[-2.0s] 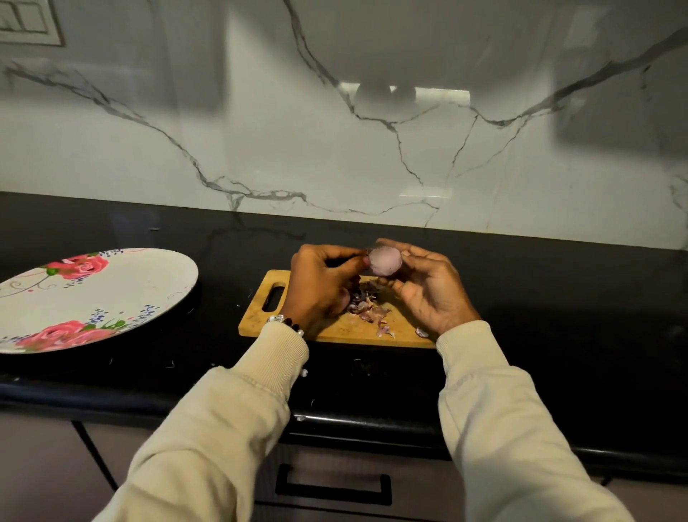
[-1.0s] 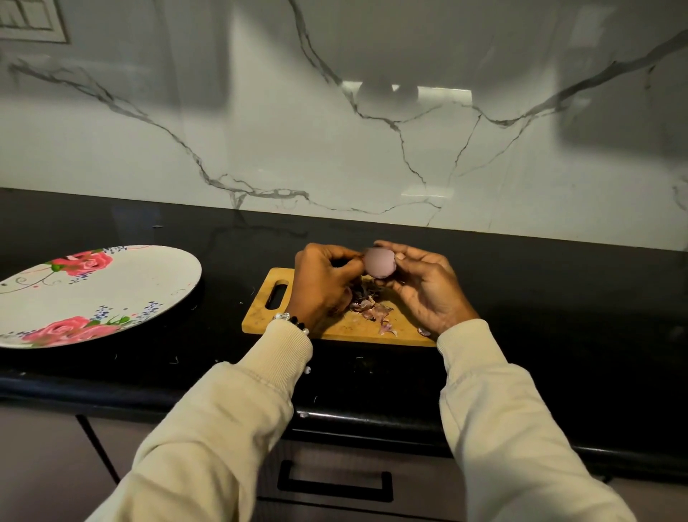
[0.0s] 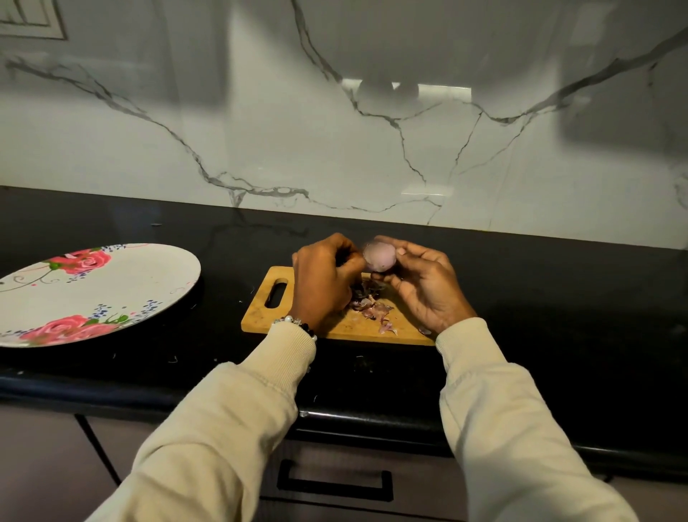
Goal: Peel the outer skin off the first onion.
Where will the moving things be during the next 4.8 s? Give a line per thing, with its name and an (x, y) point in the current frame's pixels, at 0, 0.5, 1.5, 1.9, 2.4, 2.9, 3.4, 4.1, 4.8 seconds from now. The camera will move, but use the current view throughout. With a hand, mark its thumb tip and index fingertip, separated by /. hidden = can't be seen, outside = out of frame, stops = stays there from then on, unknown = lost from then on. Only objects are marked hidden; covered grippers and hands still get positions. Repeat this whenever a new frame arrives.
small red onion: (380, 256) (381, 257) (397, 240) (387, 249) (397, 240) (388, 255) stops
left hand: (365, 255)/(362, 257) (364, 256)/(364, 255) (347, 250)/(354, 252) (364, 249)/(366, 254) (357, 257)/(368, 250) (363, 255)/(368, 249) (361, 257)/(369, 256) (363, 255)/(372, 252) (364, 248)/(371, 248)
right hand: (393, 253)/(376, 241) (393, 255)/(379, 241) (409, 248)/(400, 228) (400, 253)/(388, 233) (406, 248)/(397, 229) (403, 254)/(386, 238) (398, 254)/(381, 242) stops

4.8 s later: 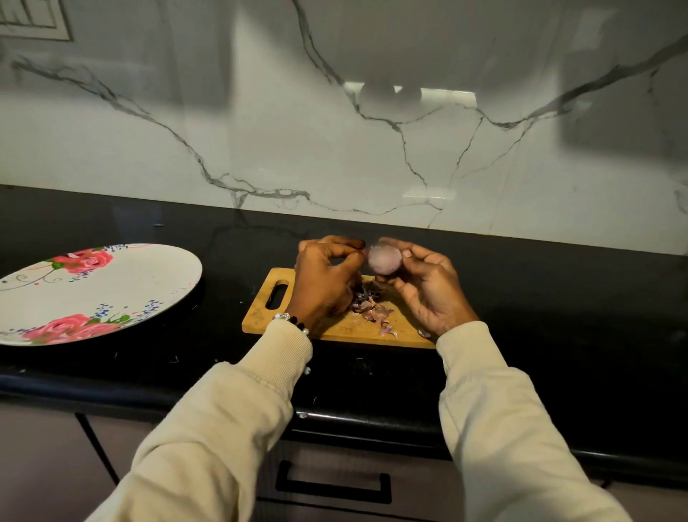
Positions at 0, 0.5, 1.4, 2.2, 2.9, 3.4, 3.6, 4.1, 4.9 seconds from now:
small red onion: (384, 258) (381, 268) (382, 265) (382, 257) (378, 261) (377, 263) (377, 267) (375, 272) (384, 267)
left hand: (365, 251)/(372, 251) (362, 266)/(370, 272) (358, 263)/(368, 260) (371, 258)/(369, 244) (375, 262)/(370, 254) (364, 259)/(364, 243) (364, 263)/(363, 249) (361, 263)/(364, 253) (363, 264)/(367, 255)
right hand: (398, 255)/(381, 243) (394, 259)/(376, 250) (396, 257)/(378, 250) (382, 268)/(381, 239) (372, 283)/(382, 245) (376, 280)/(375, 244) (378, 280)/(373, 247) (379, 279)/(373, 253) (395, 261)/(378, 255)

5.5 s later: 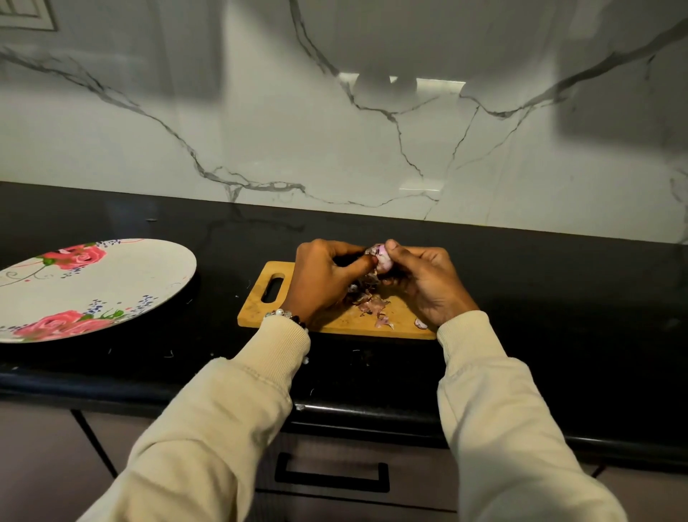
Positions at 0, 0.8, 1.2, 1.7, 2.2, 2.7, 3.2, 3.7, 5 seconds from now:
small red onion: (380, 258) (377, 264) (377, 265) (379, 264) (383, 257) (377, 260) (380, 256) (397, 246) (379, 252)
left hand: (374, 254)/(369, 245) (387, 262)/(376, 258) (377, 260)/(369, 263) (384, 260)/(374, 251) (366, 250)/(369, 232) (368, 277)/(356, 262) (354, 252)/(355, 249) (348, 248)/(351, 237) (370, 251)/(368, 238)
right hand: (385, 246)/(376, 255) (379, 248)/(370, 262) (379, 249)/(371, 260) (380, 249)/(371, 262) (391, 242)/(380, 254) (382, 247)/(373, 254) (386, 248)/(380, 251) (410, 235)/(405, 238) (389, 248)/(381, 240)

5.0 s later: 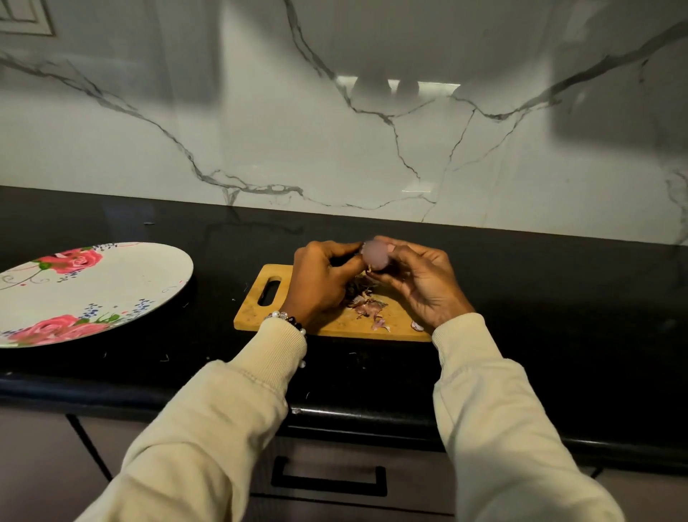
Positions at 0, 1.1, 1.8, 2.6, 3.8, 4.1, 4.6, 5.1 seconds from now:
small red onion: (375, 255) (374, 257) (375, 254) (390, 259) (378, 268) (376, 266) (374, 261) (383, 261)
left hand: (366, 254)/(365, 241) (356, 252)/(358, 245) (349, 252)/(352, 247) (358, 244)/(354, 249) (375, 267)/(366, 264) (367, 273)/(358, 264) (351, 251)/(353, 248) (331, 234)/(332, 240)
right hand: (385, 251)/(377, 243) (383, 250)/(375, 245) (386, 246)/(376, 246) (403, 246)/(382, 246) (377, 256)/(369, 257) (377, 255)/(371, 256) (382, 252)/(373, 253) (394, 252)/(378, 249)

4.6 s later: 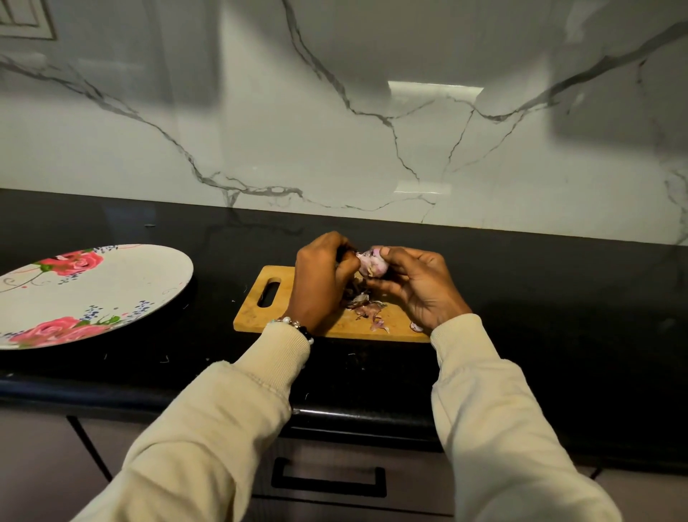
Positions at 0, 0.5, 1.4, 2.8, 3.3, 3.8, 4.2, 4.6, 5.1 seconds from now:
small red onion: (373, 263) (382, 262) (377, 277) (377, 277) (376, 274) (373, 266) (378, 260) stops
left hand: (350, 252)/(351, 250) (330, 235)/(331, 242) (374, 265)/(370, 269) (365, 265)/(367, 268) (360, 265)/(354, 267) (344, 252)/(347, 255) (338, 258)/(352, 249) (356, 247)/(359, 251) (366, 265)/(368, 253)
right hand: (380, 254)/(372, 255) (392, 253)/(377, 251) (379, 267)/(369, 267) (376, 268)/(369, 270) (374, 266)/(368, 271) (381, 257)/(369, 254) (389, 259)/(375, 250) (386, 259)/(373, 251) (394, 256)/(377, 251)

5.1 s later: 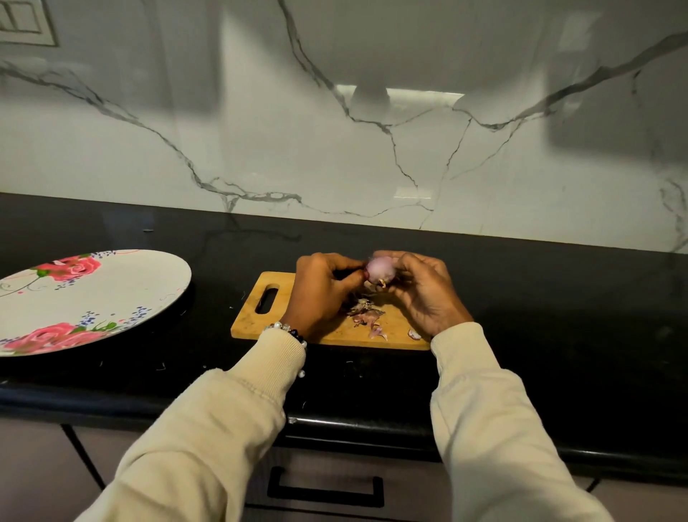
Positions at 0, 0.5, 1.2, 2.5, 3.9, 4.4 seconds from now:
left hand: (365, 272)/(366, 259) (354, 262)/(360, 258) (358, 265)/(362, 259) (360, 271)/(362, 262) (353, 265)/(352, 263) (361, 261)/(362, 253)

